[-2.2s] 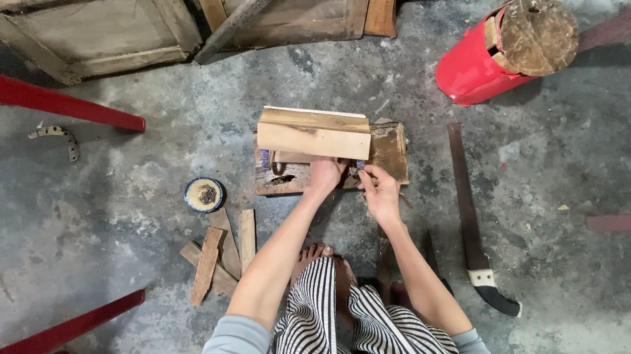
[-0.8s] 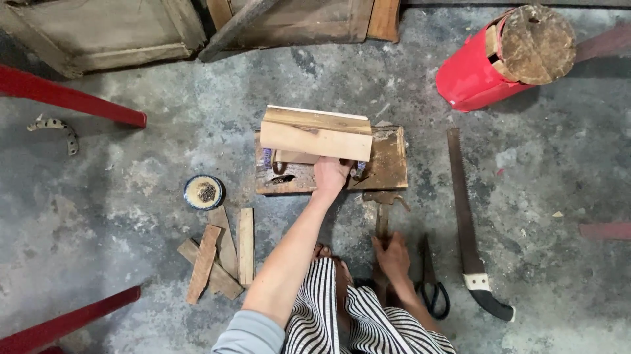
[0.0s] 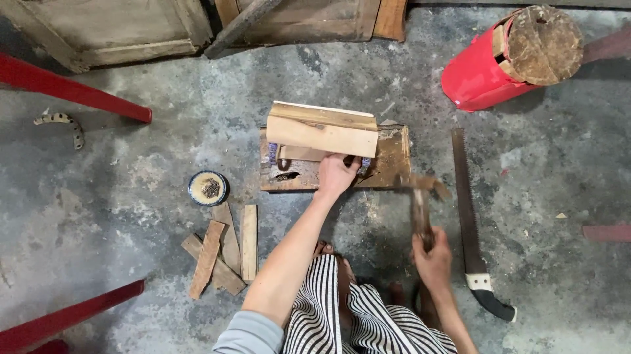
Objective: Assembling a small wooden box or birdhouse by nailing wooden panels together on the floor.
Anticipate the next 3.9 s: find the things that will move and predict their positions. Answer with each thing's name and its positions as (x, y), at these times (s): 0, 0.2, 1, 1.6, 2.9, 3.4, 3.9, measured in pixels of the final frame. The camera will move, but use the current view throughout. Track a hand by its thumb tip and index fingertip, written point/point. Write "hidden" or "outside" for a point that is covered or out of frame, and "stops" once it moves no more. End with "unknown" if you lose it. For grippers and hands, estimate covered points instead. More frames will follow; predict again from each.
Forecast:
claw hammer with wooden handle: (422, 216) (398, 180) (377, 179) (402, 221) (398, 244) stops
right hand: (415, 239)/(426, 228) (395, 205)/(405, 195) (373, 198)/(382, 186) (395, 244)/(407, 231) (376, 163)/(370, 161) (379, 156)/(373, 160) (383, 156)/(375, 150)

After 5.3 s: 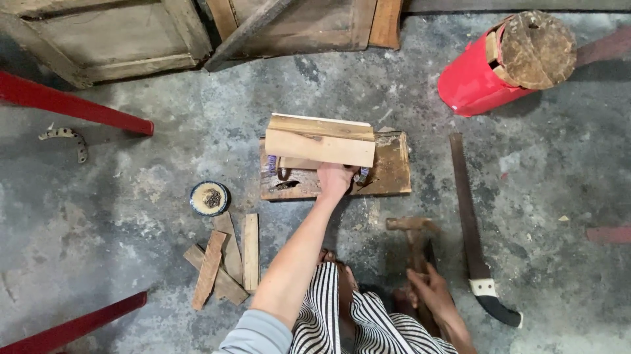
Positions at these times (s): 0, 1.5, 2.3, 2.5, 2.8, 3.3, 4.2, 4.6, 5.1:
claw hammer with wooden handle: (417, 256) (385, 188) (386, 188) (386, 189) (386, 187) (387, 186) (394, 201) (398, 202) (397, 197)
left hand: (354, 167)/(345, 159) (351, 172)/(343, 180) (351, 172)/(346, 179) (342, 169)/(343, 179) (348, 174)/(343, 175) (353, 173)/(348, 180) (349, 171)/(350, 165) (357, 183)/(358, 170) (354, 183)/(357, 170)
right hand: (410, 275)/(410, 266) (383, 207)/(392, 186) (382, 206)/(391, 182) (381, 205)/(390, 183) (380, 206)/(389, 182) (382, 207)/(391, 185) (388, 216)/(396, 200) (389, 215)/(400, 205) (387, 214)/(403, 201)

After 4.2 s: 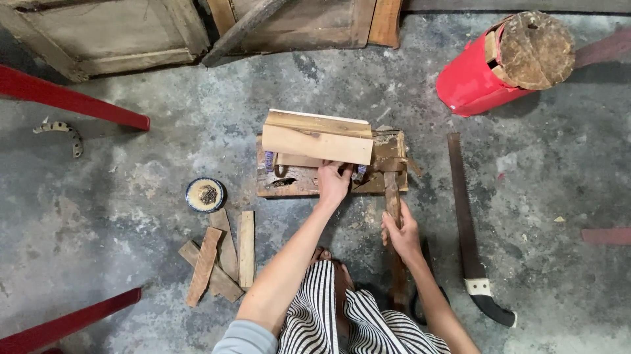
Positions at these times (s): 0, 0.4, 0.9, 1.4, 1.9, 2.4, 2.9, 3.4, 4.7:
claw hammer with wooden handle: (392, 199) (396, 199) (396, 194) (371, 188) stops
left hand: (348, 168)/(348, 162) (355, 181)/(357, 167) stops
right hand: (386, 214)/(395, 198) (387, 213)/(398, 203) (385, 212)/(401, 199) (370, 204)/(379, 178) (371, 202)/(378, 174) (370, 201)/(376, 173) (369, 203)/(377, 173) stops

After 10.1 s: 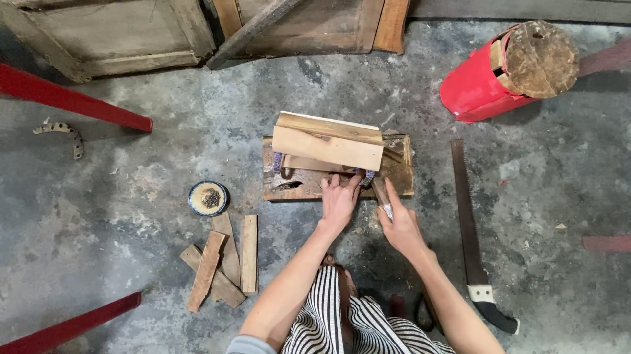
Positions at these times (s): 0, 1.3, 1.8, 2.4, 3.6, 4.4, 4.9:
claw hammer with wooden handle: (381, 191) (396, 204) (396, 204) (382, 194) (381, 191) (380, 191) (418, 236)
left hand: (357, 185)/(361, 175) (369, 184)/(363, 172) (367, 185)/(367, 178) (365, 187)/(365, 181) (363, 186)/(364, 180) (362, 186)/(364, 180) (373, 190)/(368, 181)
right hand: (381, 211)/(387, 180) (392, 225)/(407, 203) (392, 224)/(407, 204) (382, 209)/(388, 184) (381, 206)/(388, 181) (378, 204)/(385, 180) (410, 261)/(427, 240)

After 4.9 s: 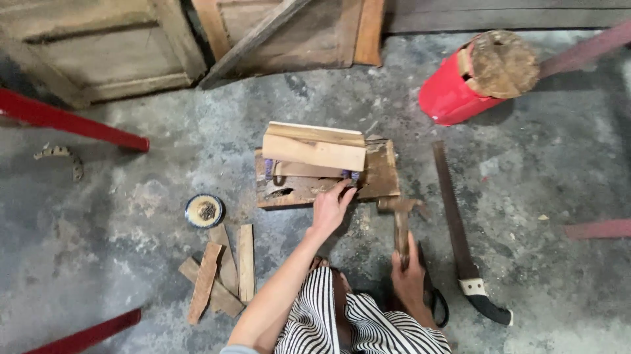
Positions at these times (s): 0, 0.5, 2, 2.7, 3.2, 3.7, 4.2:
small wooden birdhouse with slatted roof: (314, 152) (321, 149) (323, 171) (326, 168) (320, 157) stops
claw hammer with wooden handle: (401, 234) (406, 274) stops
left hand: (353, 192)/(348, 183) (360, 194)/(356, 177) (272, 241)/(275, 230) (258, 228)/(261, 220) (267, 152)/(268, 150) (276, 158)/(275, 152) (276, 159)/(276, 155)
right hand: (394, 258)/(409, 237) (405, 293)/(418, 273) (365, 189)/(363, 187) (365, 187)/(363, 187) (361, 183)/(362, 184) (359, 180)/(356, 178) (377, 164)/(377, 156)

